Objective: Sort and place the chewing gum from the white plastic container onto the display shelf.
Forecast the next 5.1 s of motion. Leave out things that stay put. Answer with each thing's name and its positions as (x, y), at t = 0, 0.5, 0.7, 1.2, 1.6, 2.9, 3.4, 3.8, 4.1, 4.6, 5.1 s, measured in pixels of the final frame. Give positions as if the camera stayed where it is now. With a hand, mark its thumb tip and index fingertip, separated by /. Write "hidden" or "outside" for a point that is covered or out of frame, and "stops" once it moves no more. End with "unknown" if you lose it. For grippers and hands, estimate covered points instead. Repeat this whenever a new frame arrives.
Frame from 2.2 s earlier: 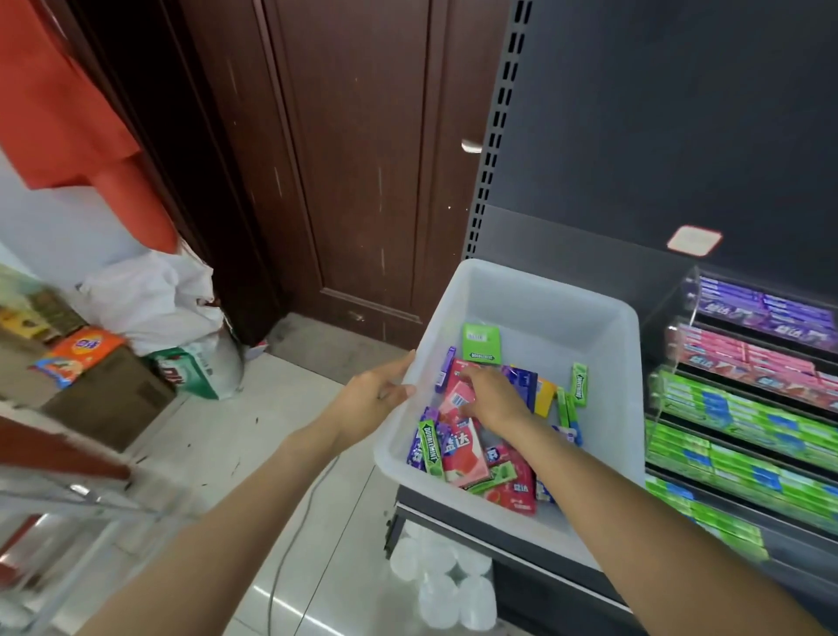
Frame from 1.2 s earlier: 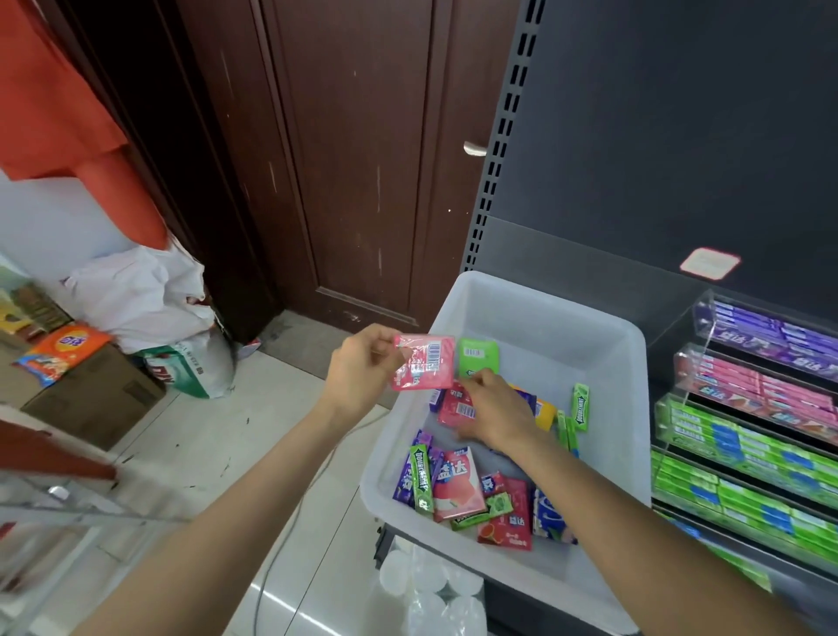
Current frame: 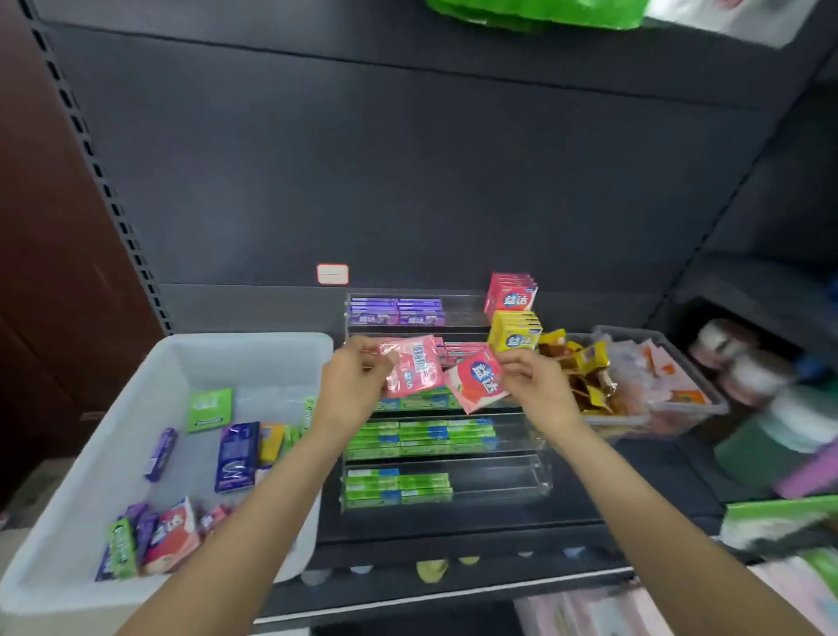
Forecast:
pink gum box: (411, 366) (473, 365) (477, 364) (488, 365) (524, 359) (523, 379) (517, 381) (516, 384) (516, 386) (524, 380) (524, 380)
pink gum box: (477, 379) (531, 374) (525, 376) (529, 378) (540, 384) hidden hidden hidden hidden hidden hidden
left hand: (390, 356)/(383, 352) (466, 355)/(459, 350) (475, 352)/(471, 350) (491, 352)/(478, 352) (518, 344)/(519, 348) (510, 362)/(507, 350) (509, 361)/(506, 351) (510, 363)/(509, 352) (516, 369)/(513, 353) (282, 433)/(286, 420) (96, 494)/(86, 447)
right hand: (494, 377)/(489, 363) (541, 362)/(529, 348) (538, 373)/(526, 360) (537, 369)/(525, 340) (548, 372)/(536, 347) (555, 365)/(540, 350) (543, 393)/(533, 365) (534, 383)/(524, 359) (532, 377)/(521, 353) (358, 421)/(342, 403) (220, 489)/(226, 428)

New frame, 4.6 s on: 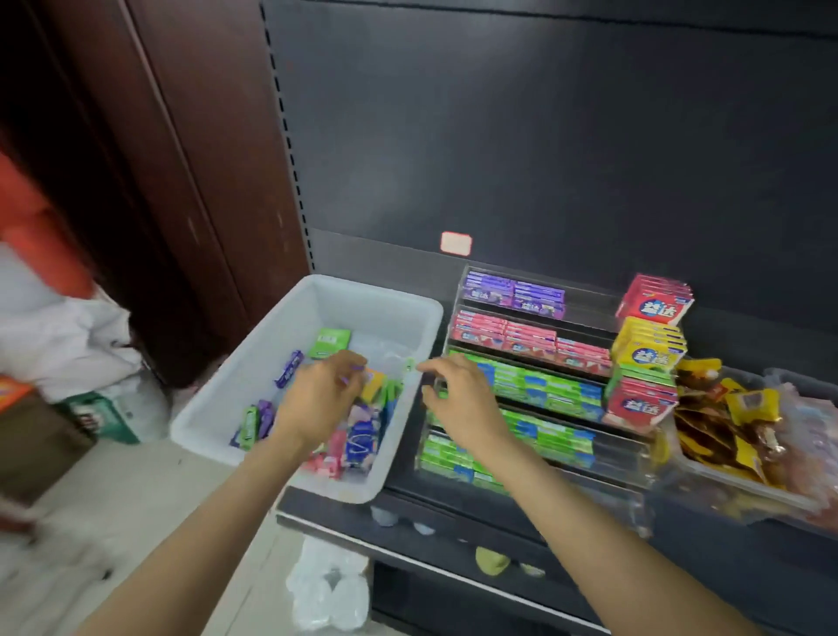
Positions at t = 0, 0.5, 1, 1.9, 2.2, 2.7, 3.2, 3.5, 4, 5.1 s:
purple gum box: (338, 387) (327, 385) (330, 378) (386, 372) (410, 369) (568, 430) (623, 484) (618, 489) (622, 495) hidden
blue floral gum box: (361, 439) (361, 439) (361, 439) (359, 437) (355, 382) (489, 388) (554, 434) (551, 436) (570, 441) (609, 490)
left hand: (358, 375)/(365, 365) (224, 379)/(226, 342) (228, 381)/(232, 342) (350, 432)/(355, 403) (351, 369)/(350, 357) (487, 368)/(483, 348) (565, 420)/(553, 395) (564, 419)/(548, 394) (572, 422)/(558, 410) (619, 450)/(611, 457)
right hand: (426, 385)/(417, 364) (307, 407)/(323, 359) (316, 394)/(328, 359) (389, 357)/(396, 347) (417, 361)/(426, 352) (579, 423)/(588, 402) (634, 483)/(629, 453) (629, 479)/(623, 449) (629, 475)/(630, 435) (640, 493)/(630, 461)

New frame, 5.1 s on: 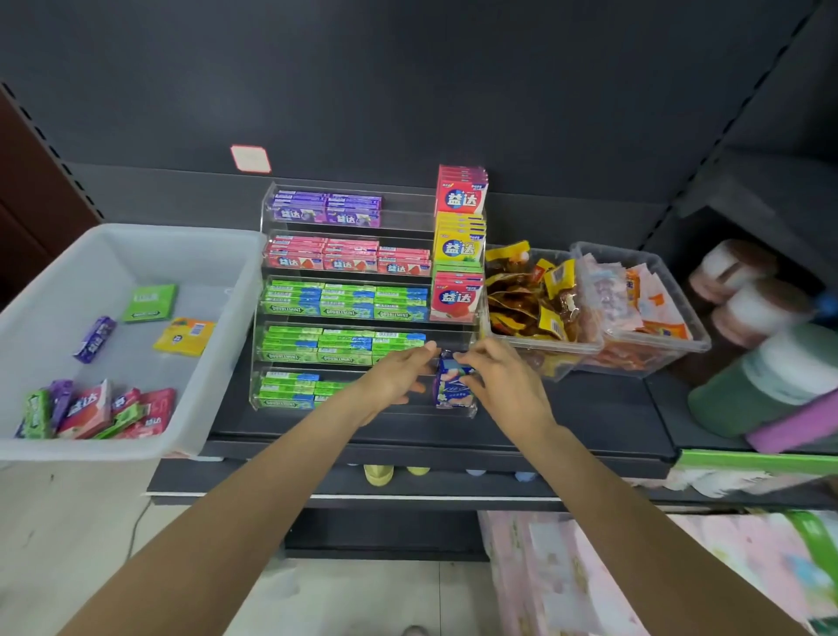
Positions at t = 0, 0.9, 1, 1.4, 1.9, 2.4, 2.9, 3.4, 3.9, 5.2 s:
pink watermelon gum box: (86, 410) (86, 410) (86, 410) (86, 410) (74, 384) (59, 316) (41, 296) (23, 276) (258, 255) (395, 283)
yellow gum box: (185, 336) (185, 336) (185, 336) (185, 336) (185, 336) (185, 336) (173, 339) (153, 295) (369, 288) (447, 330)
left hand: (435, 339)/(441, 348) (181, 349)/(192, 341) (89, 356)/(104, 349) outside outside (36, 299)/(43, 290) (20, 282)/(28, 277) (5, 260)/(7, 248) (237, 238)/(240, 223) (378, 268)/(379, 252)
right hand: (463, 373)/(456, 348) (256, 350)/(248, 335) (190, 357)/(182, 341) (66, 393)/(92, 352) (91, 367)/(83, 353) (101, 310)/(114, 290) (166, 356)/(170, 322) (141, 275)/(140, 271) (359, 309)/(373, 269) (458, 324)/(439, 303)

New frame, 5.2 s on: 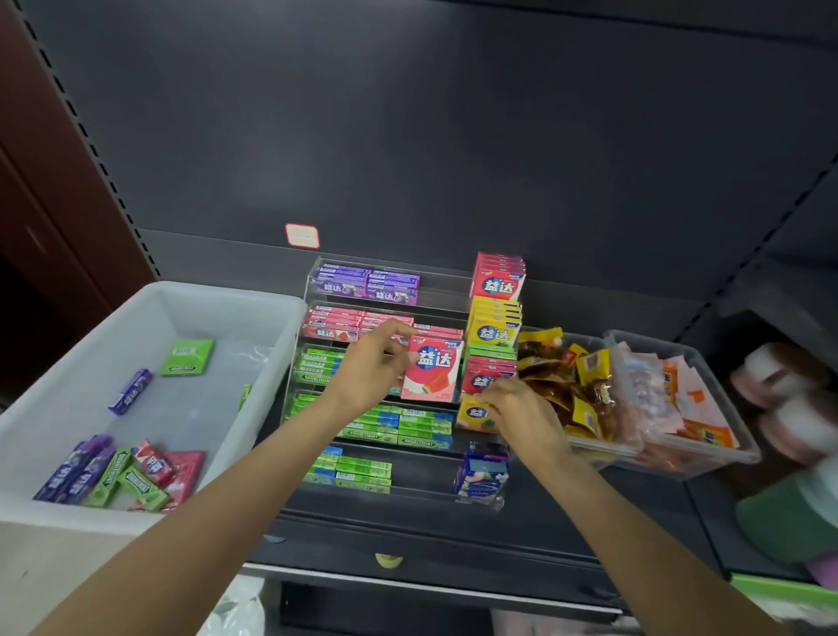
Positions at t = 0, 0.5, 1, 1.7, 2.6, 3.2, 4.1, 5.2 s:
pink watermelon gum box: (431, 368) (459, 398) (481, 413) (482, 420) (481, 410) stops
square green Doublemint gum box: (187, 357) (187, 357) (187, 357) (187, 357) (187, 357) (202, 369) (208, 343) (481, 412)
slim green Doublemint gum pack: (289, 377) (289, 377) (289, 377) (289, 377) (289, 377) (286, 363) (282, 338) (528, 384)
left hand: (416, 353)/(417, 337) (440, 387)/(440, 376) (467, 400)/(468, 389) (460, 397)/(460, 381) (173, 386)/(178, 341) (189, 375)/(201, 357) (176, 337)/(187, 324) (481, 400)/(472, 390)
right hand: (489, 410)/(471, 386) (499, 402)/(487, 372) (495, 406)/(491, 382) (482, 403)/(482, 377) (193, 394)/(227, 350) (217, 388)/(233, 352) (247, 342)/(251, 320) (522, 399)/(525, 386)

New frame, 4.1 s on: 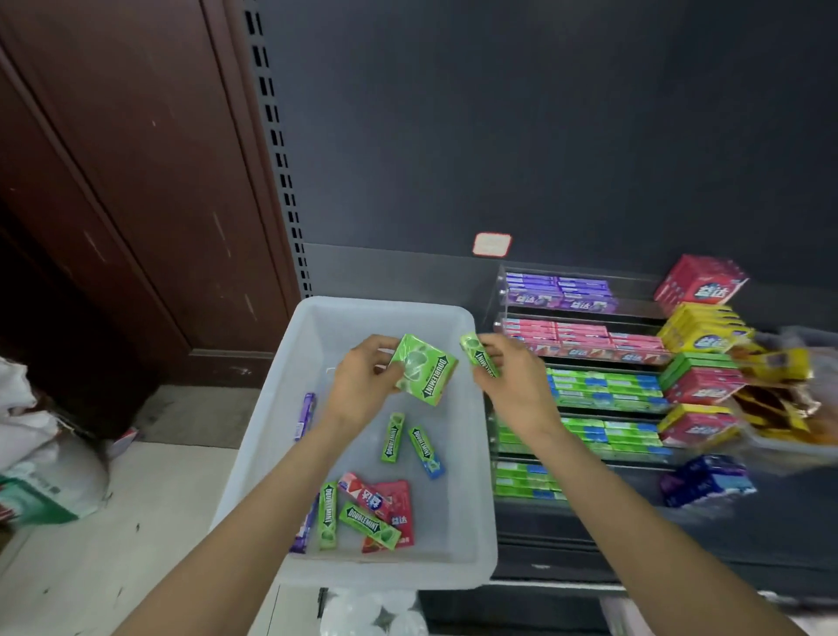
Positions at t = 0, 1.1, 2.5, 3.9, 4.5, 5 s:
square green Doublemint gum box: (423, 368) (742, 431) (711, 438) stops
slim green Doublemint gum pack: (479, 355) (832, 411) (780, 436) (622, 485) (603, 492) (599, 494)
left hand: (397, 365)/(405, 350) (760, 422)/(743, 411) (679, 423)/(679, 417) (573, 508)/(578, 469) (571, 507)/(572, 464) (572, 498)/(563, 462)
right hand: (476, 367)/(471, 342) (813, 420)/(807, 405) (781, 442)/(761, 409) (643, 490)/(622, 471) (604, 508)/(604, 472) (595, 505)/(587, 470)

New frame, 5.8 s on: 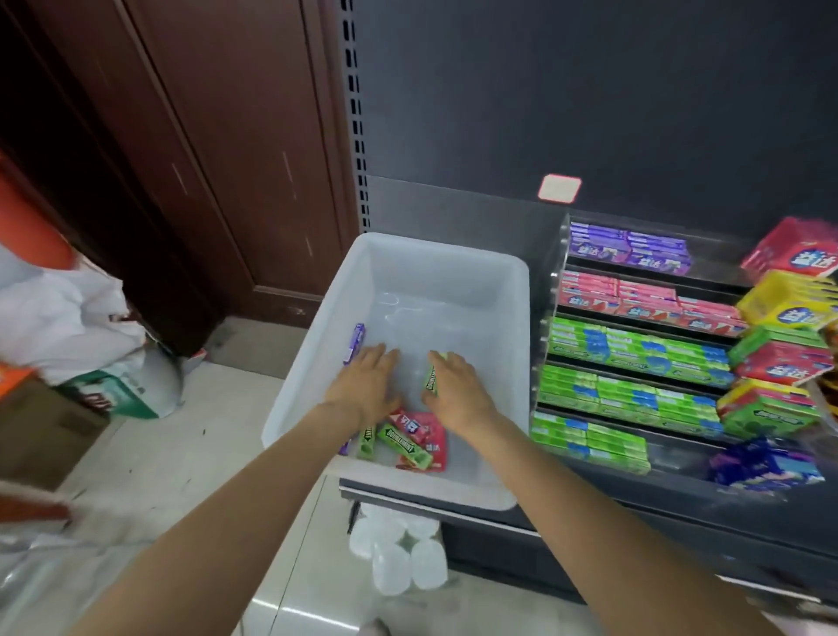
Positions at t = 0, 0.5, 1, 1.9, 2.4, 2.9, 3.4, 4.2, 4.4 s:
slim green Doublemint gum pack: (432, 379) (431, 360) (502, 345) (754, 439) (792, 484) (759, 464) (690, 441) (665, 459) (662, 457)
slim green and blue gum pack: hidden hidden (463, 394) (680, 437) (697, 482) stops
left hand: (399, 392)/(395, 340) (403, 390)/(397, 344) (448, 386)/(462, 365) (649, 425)/(660, 418) (672, 455)/(678, 450) (737, 450)/(734, 426) (689, 444)/(697, 435) (665, 450)/(669, 450) (665, 459)/(667, 442)
right hand: (423, 389)/(434, 349) (438, 364)/(416, 342) (490, 341)/(495, 312) (780, 434)/(801, 420) (836, 491)/outside (800, 471)/(824, 469) (771, 472)/(767, 433) stops

